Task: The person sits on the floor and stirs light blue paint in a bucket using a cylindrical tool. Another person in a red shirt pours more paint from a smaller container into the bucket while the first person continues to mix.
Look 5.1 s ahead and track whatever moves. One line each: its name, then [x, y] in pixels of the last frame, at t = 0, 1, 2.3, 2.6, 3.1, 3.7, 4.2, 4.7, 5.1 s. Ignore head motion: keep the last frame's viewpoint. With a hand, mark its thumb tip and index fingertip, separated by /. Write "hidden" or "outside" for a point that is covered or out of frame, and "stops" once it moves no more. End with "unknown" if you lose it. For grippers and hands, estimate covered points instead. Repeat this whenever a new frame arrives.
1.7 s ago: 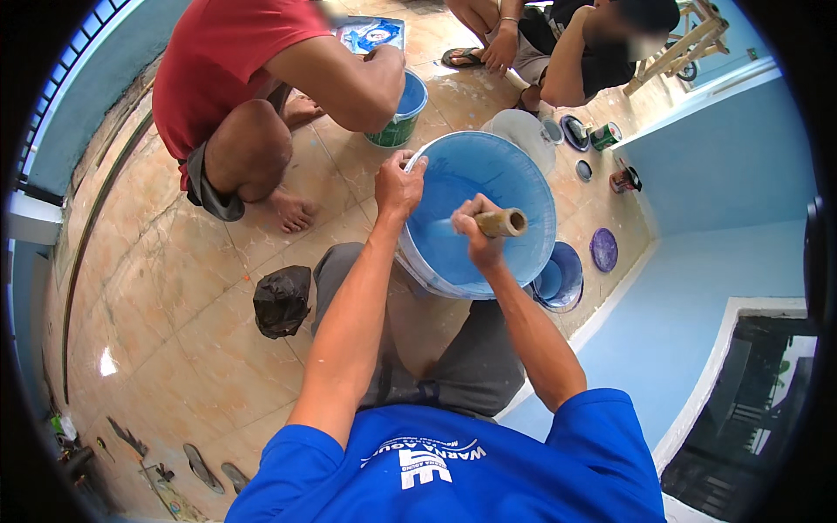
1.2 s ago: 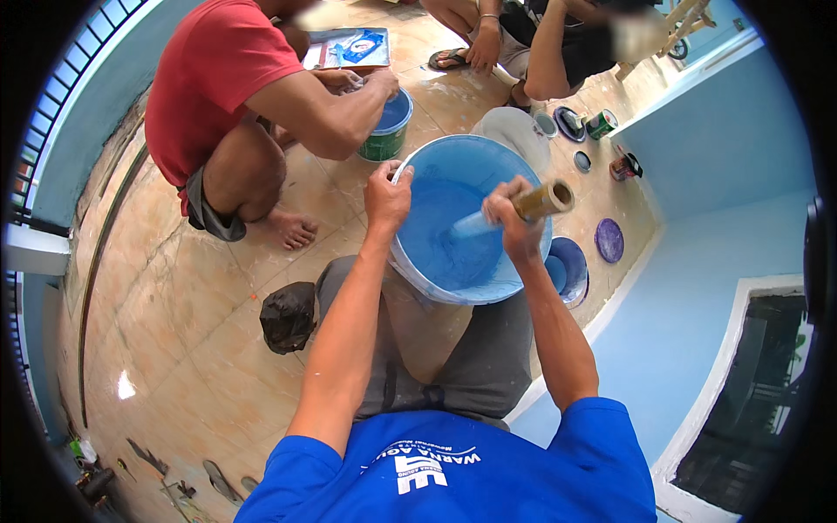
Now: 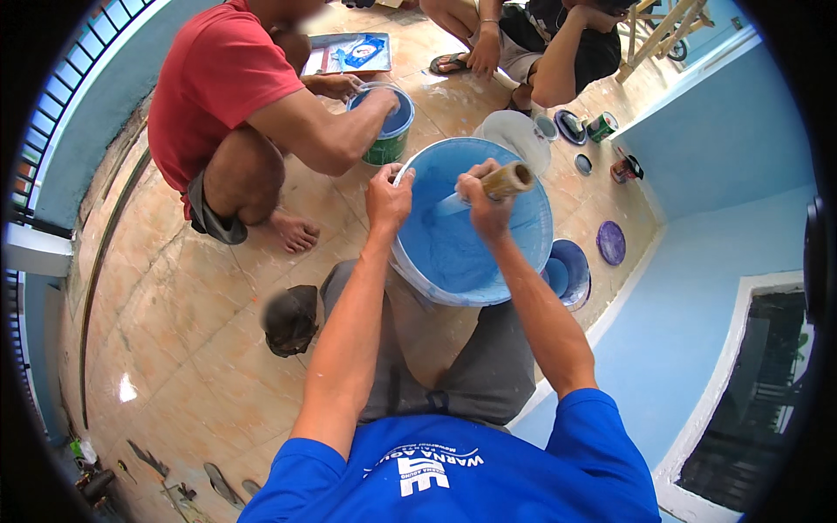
bamboo stirring stick: [479, 192] [511, 213] [496, 191] [454, 193] [483, 253] [457, 203] [494, 242] [578, 213] [503, 197]
right hand: [460, 180]/[469, 185] [510, 195]/[518, 197] [465, 197]/[474, 195] [420, 192]/[431, 194] [454, 262]/[468, 261] [430, 208]/[444, 205] [477, 241]/[490, 243] [659, 174]/[648, 191] [498, 172]/[505, 182]

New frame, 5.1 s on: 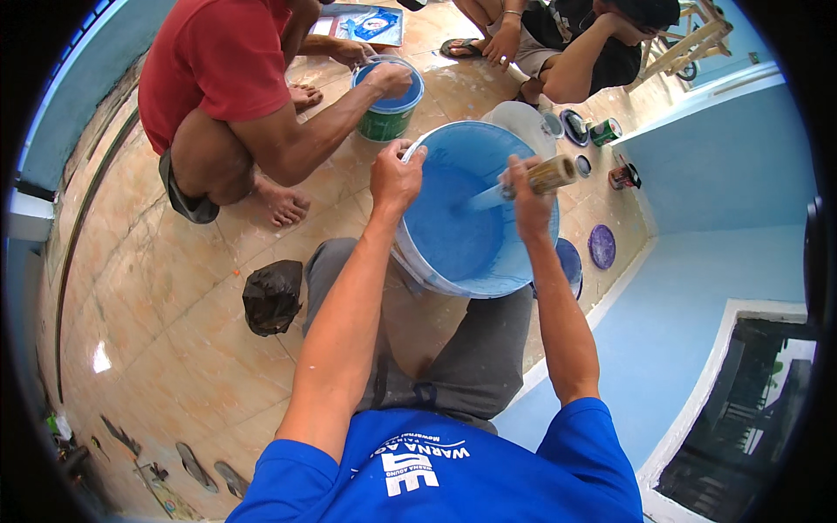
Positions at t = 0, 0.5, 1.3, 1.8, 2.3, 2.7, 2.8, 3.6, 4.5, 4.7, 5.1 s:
bamboo stirring stick: [514, 188] [542, 206] [523, 177] [505, 233] [494, 168] [477, 239] [489, 244] [476, 209] [480, 168] [480, 197] [497, 244]
right hand: [513, 162]/[517, 173] [547, 173]/[554, 185] [535, 145]/[537, 152] [481, 226]/[494, 232] [478, 149]/[485, 155] [449, 240]/[464, 243] [464, 241]/[479, 245] [450, 202]/[464, 209] [463, 154]/[473, 163] [455, 188]/[465, 197] [475, 237]/[488, 244]

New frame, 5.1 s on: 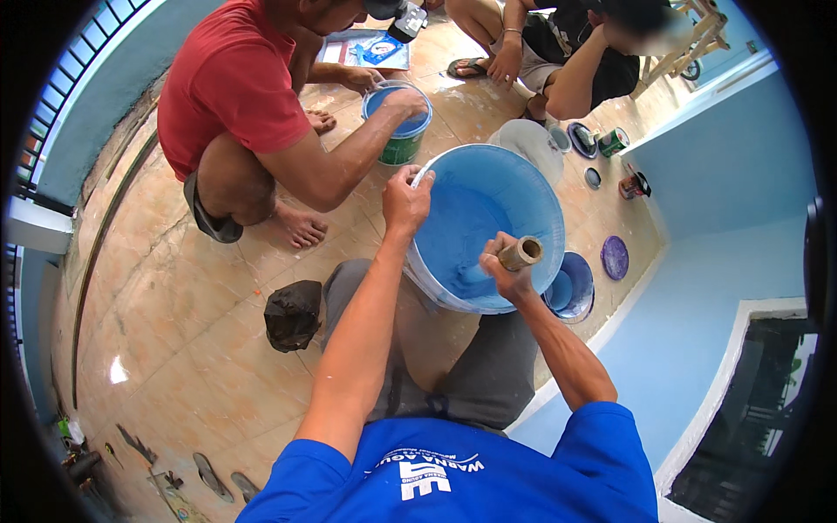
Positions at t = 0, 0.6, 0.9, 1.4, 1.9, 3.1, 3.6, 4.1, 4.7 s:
bamboo stirring stick: [505, 261] [483, 193] [495, 249] [510, 200] [514, 222] [490, 240] [479, 187] [470, 239] [515, 235]
right hand: [484, 255]/[497, 262] [462, 187]/[472, 194] [479, 244]/[491, 248] [493, 188]/[501, 192] [488, 219]/[498, 226] [460, 239]/[471, 240] [455, 183]/[463, 185] [445, 246]/[457, 248] [490, 232]/[500, 233]

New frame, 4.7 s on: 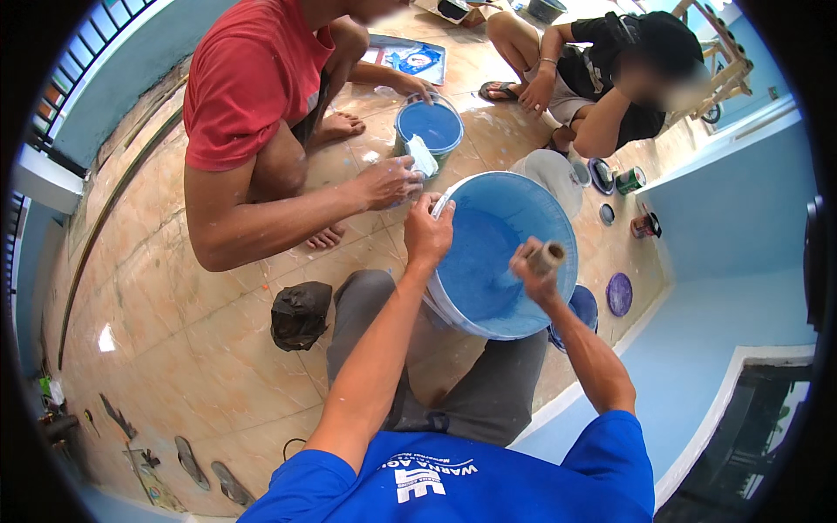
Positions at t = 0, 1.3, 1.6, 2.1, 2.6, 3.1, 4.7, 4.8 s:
bamboo stirring stick: [532, 264] [509, 278] [534, 302] [524, 300] [511, 282] stops
right hand: [509, 259]/[518, 261] [482, 268]/[494, 271] [512, 293]/[524, 300] [496, 296]/[506, 297] [482, 277]/[493, 279] [477, 281]/[488, 281] [479, 270]/[492, 273] [479, 270]/[491, 273]

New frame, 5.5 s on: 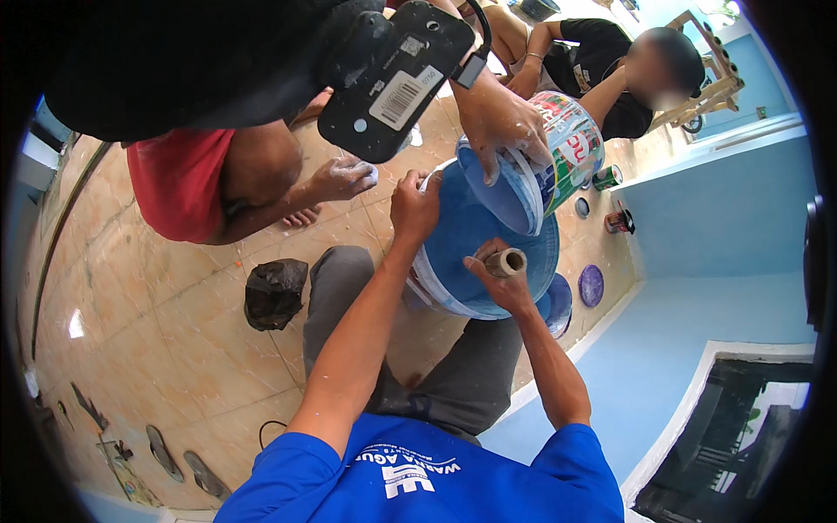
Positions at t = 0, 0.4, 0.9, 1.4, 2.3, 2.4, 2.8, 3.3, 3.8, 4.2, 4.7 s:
bamboo stirring stick: [498, 264] [494, 267] [496, 267] [518, 262] [511, 239] [505, 232] [496, 261] [492, 226] [513, 221] [499, 252] [507, 199]
right hand: [467, 261]/[477, 261] [462, 261]/[473, 260] [463, 266]/[476, 264] [489, 247]/[500, 250] [487, 225]/[497, 233] [485, 218]/[495, 228] [476, 248]/[490, 254] [478, 209]/[489, 219] [501, 205]/[512, 213] [475, 242]/[491, 248] [490, 182]/[501, 192]

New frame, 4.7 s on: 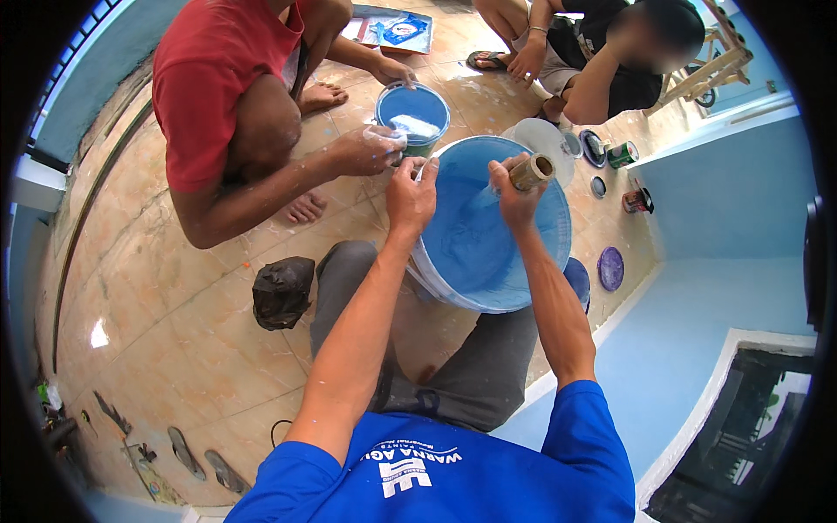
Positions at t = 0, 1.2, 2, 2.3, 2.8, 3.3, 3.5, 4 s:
bamboo stirring stick: [513, 182] [497, 182] [510, 209] [502, 226] [534, 222] [513, 229] [515, 237] [487, 211]
left hand: [434, 158]/[424, 165] [433, 159]/[424, 164] [434, 161]/[427, 165] [436, 160]/[427, 166] [433, 160]/[421, 163] [548, 231]/[541, 218] [549, 232]/[537, 235] [525, 206]/[510, 217]
right hand: [493, 165]/[505, 176] [472, 170]/[484, 179] [496, 194]/[508, 203] [483, 216]/[496, 222] [521, 202]/[532, 210] [458, 229]/[468, 230] [459, 245]/[469, 244] [451, 210]/[461, 205]

